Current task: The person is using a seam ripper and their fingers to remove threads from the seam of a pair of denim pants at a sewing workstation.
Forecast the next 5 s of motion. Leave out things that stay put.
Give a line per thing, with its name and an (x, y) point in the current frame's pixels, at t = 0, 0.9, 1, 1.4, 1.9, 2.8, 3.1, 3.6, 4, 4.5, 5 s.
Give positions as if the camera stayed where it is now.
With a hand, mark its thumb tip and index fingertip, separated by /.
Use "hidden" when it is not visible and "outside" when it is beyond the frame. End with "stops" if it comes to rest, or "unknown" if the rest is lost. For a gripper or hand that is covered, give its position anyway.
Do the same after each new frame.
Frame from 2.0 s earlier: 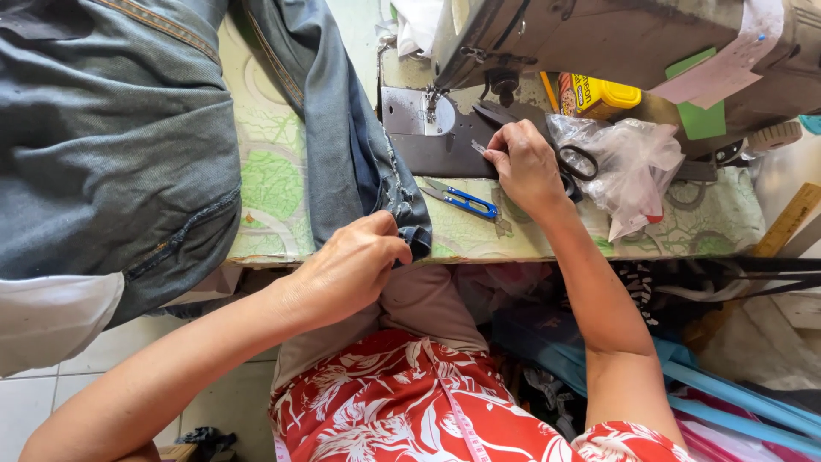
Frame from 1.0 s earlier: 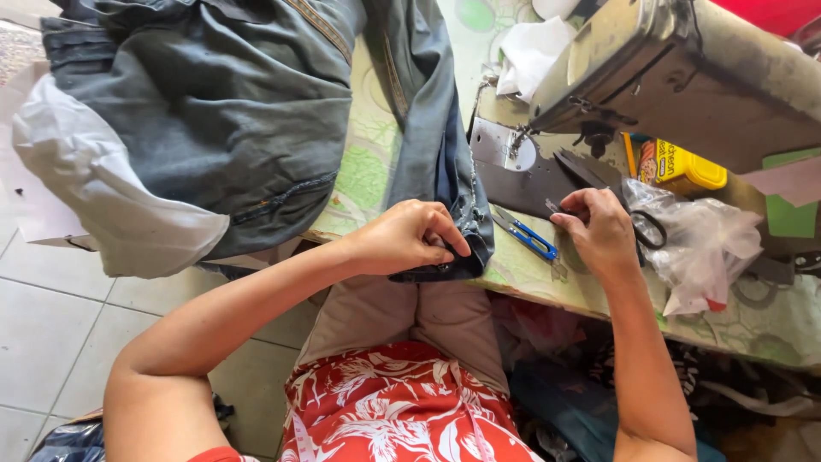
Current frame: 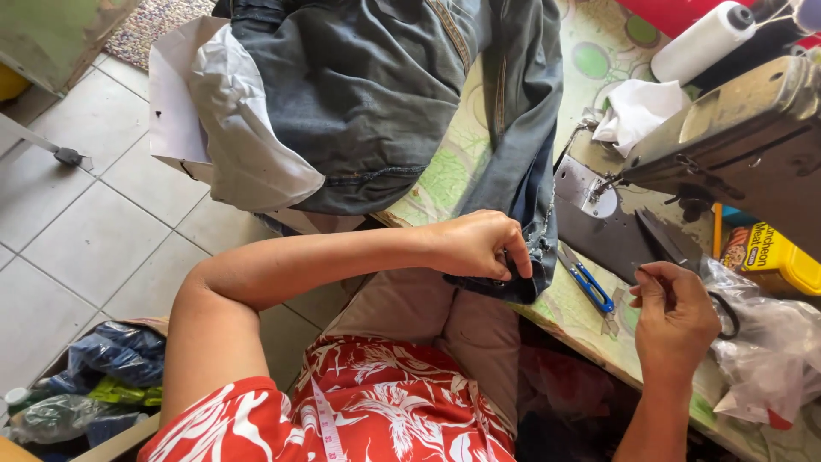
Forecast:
blue denim jeans: (404, 96) (422, 102) (421, 102) (417, 108) (425, 105) (444, 97) (449, 95) (446, 94) (441, 96) (423, 104) (419, 109)
small razor blade: (636, 268) (589, 283) (588, 282) (585, 282) hidden hidden hidden hidden hidden hidden hidden
right hand: (643, 273)/(644, 270) (597, 285)/(600, 290) stops

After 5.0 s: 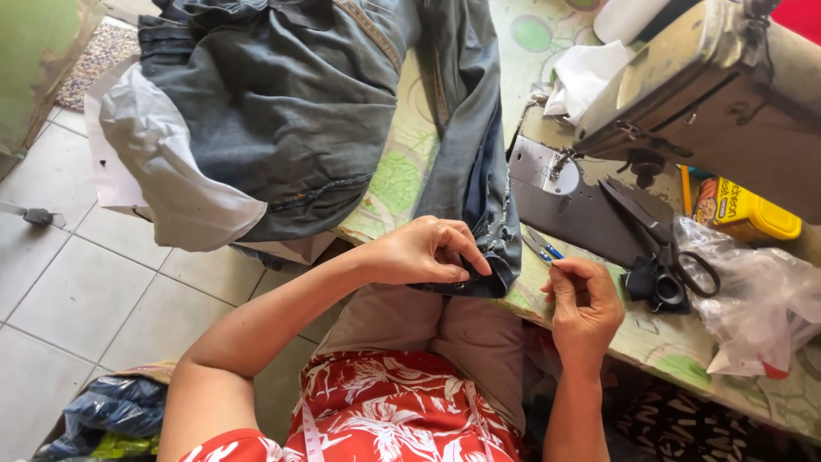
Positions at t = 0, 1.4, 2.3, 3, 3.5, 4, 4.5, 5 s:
blue denim jeans: (340, 115) (347, 106) (338, 112) (341, 110) (339, 122) (356, 102) (374, 99) (370, 102)

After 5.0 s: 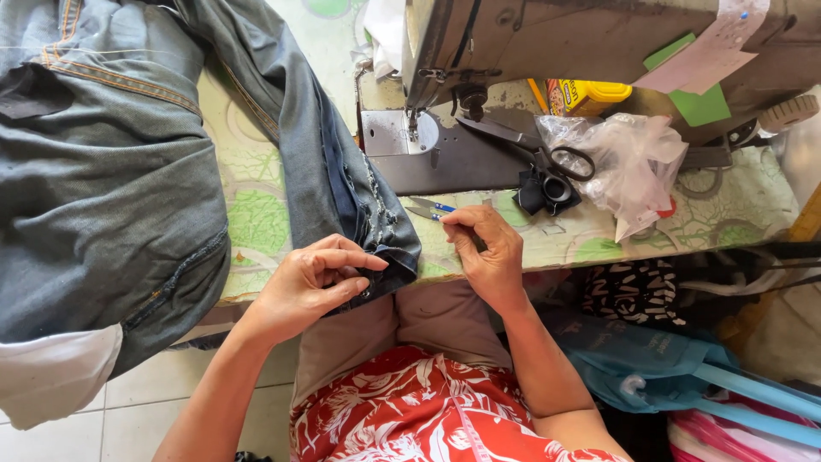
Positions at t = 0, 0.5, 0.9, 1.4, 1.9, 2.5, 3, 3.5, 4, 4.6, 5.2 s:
blue denim jeans: (164, 167) (167, 173) (170, 173) (184, 250) (189, 295) (184, 308) (182, 312) stops
small razor blade: hidden hidden hidden (419, 249) (367, 271) (359, 275) stops
left hand: (366, 284)/(382, 264) (366, 285)/(382, 264) (365, 287)/(381, 265) (364, 285)/(380, 266) (355, 284)/(377, 265) (352, 283)/(376, 265) (352, 286)/(379, 266) (350, 288)/(382, 267) (355, 285)/(380, 261) (357, 286)/(383, 262) (348, 290)/(385, 266)
right hand: (448, 222)/(444, 221) (448, 222)/(445, 223) (448, 224)/(445, 224) (430, 250)/(428, 248) (382, 270)/(374, 269) (371, 268)/(366, 272) (377, 271)/(366, 275) (377, 274)/(367, 276) (370, 265)/(367, 272) (372, 267)/(367, 273) (375, 273)/(365, 276)

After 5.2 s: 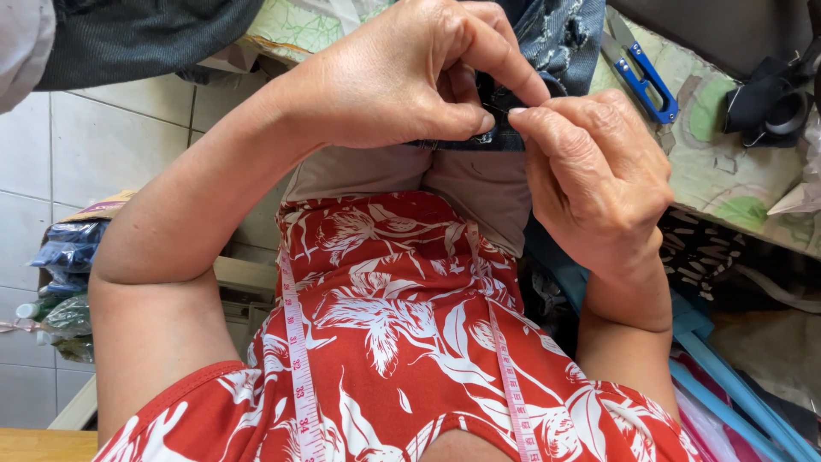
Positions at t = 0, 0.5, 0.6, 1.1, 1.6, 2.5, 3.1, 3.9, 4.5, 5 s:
blue denim jeans: (180, 26) (171, 26) (173, 26) (180, 19) (184, 17) outside outside outside outside outside
small razor blade: (505, 114) (714, 16) (723, 11) (724, 6) stops
blue thread snips: (638, 72) (638, 72) (638, 72) (638, 72) (659, 87) (707, 121) (615, 81) (575, 102) (563, 101) (564, 89)
left hand: (470, 122)/(550, 112) (486, 168)/(519, 61) (478, 154)/(515, 73) (500, 86)/(525, 34) (503, 82)/(513, 21) (510, 98)/(547, 63) (506, 98)/(539, 54) (525, 72)/(531, 42) (524, 81)/(534, 41) (519, 86)/(529, 38)
right hand: (534, 118)/(519, 117) (734, 27)/(734, 30) (737, 22)/(736, 24) (618, 58)/(638, 13) (542, 67)/(552, 44) (709, 127)/(696, 109) (619, 94)/(608, 76) (558, 102)/(567, 99) (560, 101)/(565, 93) (553, 87)/(557, 100)

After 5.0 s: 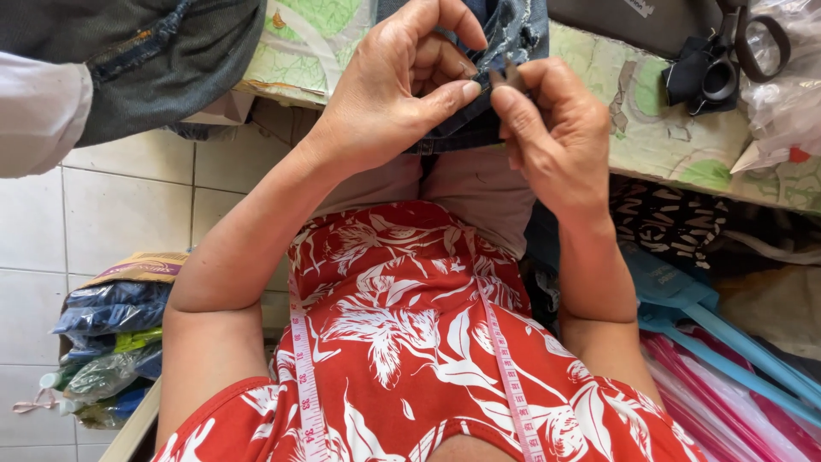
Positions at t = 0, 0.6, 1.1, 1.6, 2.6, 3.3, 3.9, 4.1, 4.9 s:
blue denim jeans: (192, 45) (191, 47) (193, 46) outside outside outside outside outside outside
blue thread snips: (514, 87) (515, 101) (499, 99) (519, 81) (558, 93) (576, 95) (579, 90) (590, 97) (573, 101)
left hand: (474, 89)/(473, 49) (474, 83)/(473, 51) (468, 85)/(469, 59) (480, 103)/(477, 69) (488, 125)/(507, 82) (481, 108)/(519, 83) (507, 90)/(511, 73) (507, 90)/(513, 58) (510, 69)/(517, 43)
right hand: (504, 87)/(510, 97) (507, 103)/(511, 95) (496, 101)/(499, 94) (508, 81)/(513, 81) (522, 92)/(542, 64) (537, 97)/(550, 80) (544, 74)/(567, 63) (553, 79)/(575, 69) (541, 96)/(552, 86)

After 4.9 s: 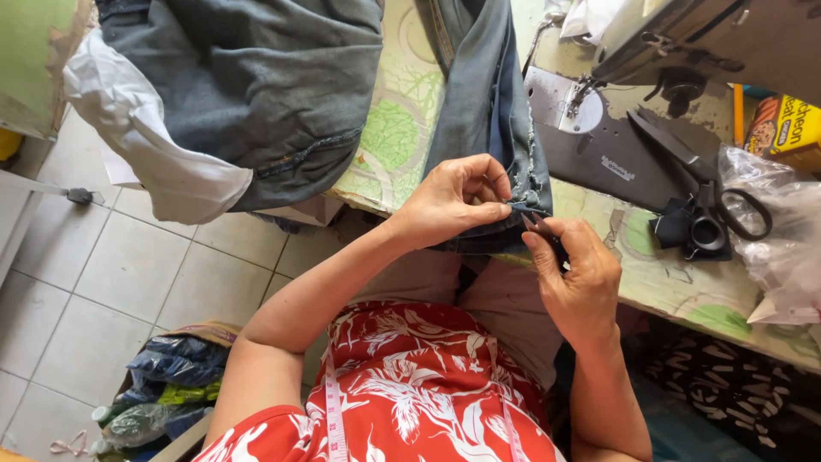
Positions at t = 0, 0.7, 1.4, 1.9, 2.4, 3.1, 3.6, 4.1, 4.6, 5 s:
blue denim jeans: (314, 83) (325, 136) (320, 157) (352, 70) (335, 78) (333, 82) (322, 118) (321, 144) stops
blue thread snips: (545, 236) (535, 227) (523, 221) (527, 222) (529, 225) (526, 220) (530, 223) (529, 226) (524, 219) (541, 233)
left hand: (505, 211)/(509, 195) (507, 201)/(500, 190) (505, 203)/(501, 191) (500, 204)/(497, 186) (504, 203)/(500, 186) (503, 201)/(495, 182) (508, 198)/(493, 183) stops
right hand: (525, 231)/(534, 225) (529, 227)/(532, 224) (523, 224)/(525, 216) (519, 226)/(521, 219) (521, 224)/(520, 228) (519, 224)/(522, 217) (525, 224)/(530, 220) (525, 229)/(528, 224) (521, 225)/(525, 222) (509, 218)/(526, 215)

